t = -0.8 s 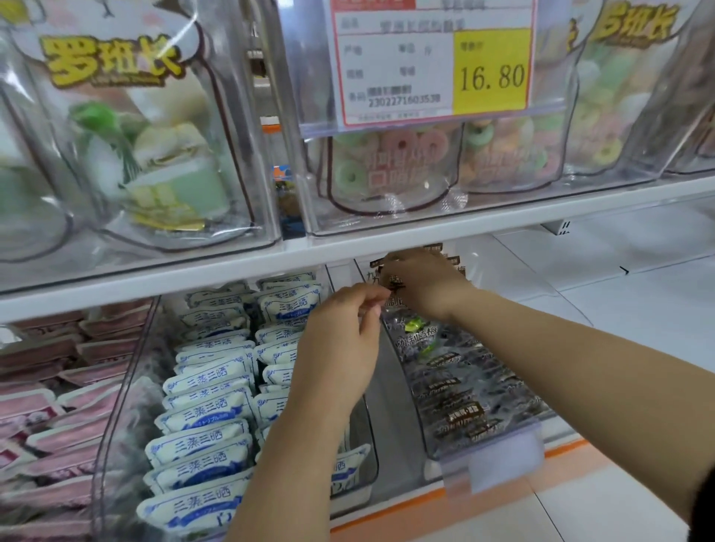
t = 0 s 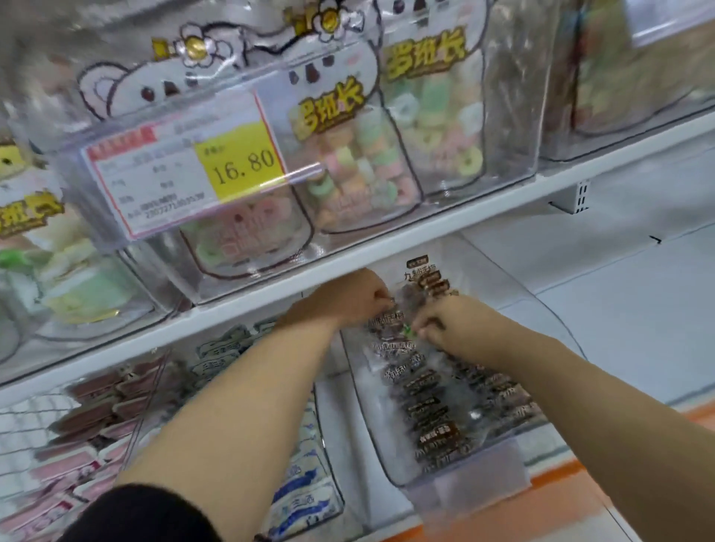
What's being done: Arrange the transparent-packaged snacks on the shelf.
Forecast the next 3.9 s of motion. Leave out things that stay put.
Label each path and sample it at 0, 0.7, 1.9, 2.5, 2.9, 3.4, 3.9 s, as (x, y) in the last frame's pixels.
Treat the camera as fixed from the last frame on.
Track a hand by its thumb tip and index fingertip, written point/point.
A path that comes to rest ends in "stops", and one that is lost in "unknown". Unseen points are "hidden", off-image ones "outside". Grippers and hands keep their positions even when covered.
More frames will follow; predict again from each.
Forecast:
row of clear snack packets with brown labels: (475, 374) (475, 374) (476, 349) (466, 346) (464, 349) stops
left hand: (392, 302)/(387, 306) (371, 302)/(372, 299) (435, 336)/(438, 310) (433, 388)/(422, 335) (441, 405)/(424, 329) (439, 433)/(401, 333) (406, 395)/(429, 332)
right hand: (422, 325)/(407, 329) (406, 328)/(404, 304) (475, 305)/(452, 301) (508, 359)/(480, 349) (459, 350)/(446, 298) (450, 354)/(433, 303) (500, 376)/(477, 373)

